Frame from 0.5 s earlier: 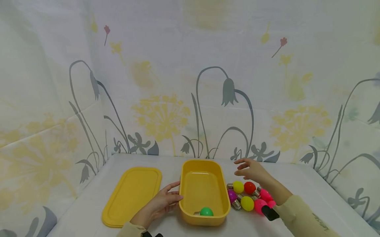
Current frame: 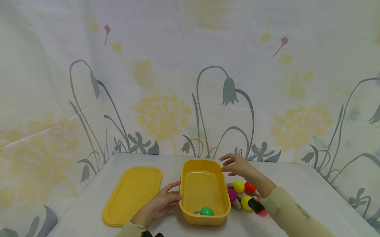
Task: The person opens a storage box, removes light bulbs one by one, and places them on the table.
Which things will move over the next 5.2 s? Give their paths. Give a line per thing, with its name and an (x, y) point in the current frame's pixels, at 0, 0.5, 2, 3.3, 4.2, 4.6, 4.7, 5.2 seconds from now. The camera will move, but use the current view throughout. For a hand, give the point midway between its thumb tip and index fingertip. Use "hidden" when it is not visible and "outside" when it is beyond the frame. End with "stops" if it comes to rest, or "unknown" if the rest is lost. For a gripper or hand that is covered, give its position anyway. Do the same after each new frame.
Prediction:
green light bulb: (206, 212) (206, 212) (206, 212) (205, 206) (222, 198) (233, 197) (236, 195) (253, 192)
right hand: (221, 165) (206, 167) (207, 210) (207, 203) (224, 197) (234, 194) (237, 193) (254, 189)

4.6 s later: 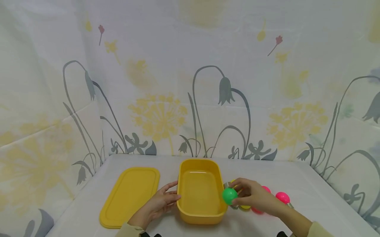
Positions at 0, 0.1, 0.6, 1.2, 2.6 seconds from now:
green light bulb: (230, 196) (233, 194) (250, 191) (269, 184) hidden
right hand: (231, 193) (234, 192) (251, 188) (270, 182) unknown

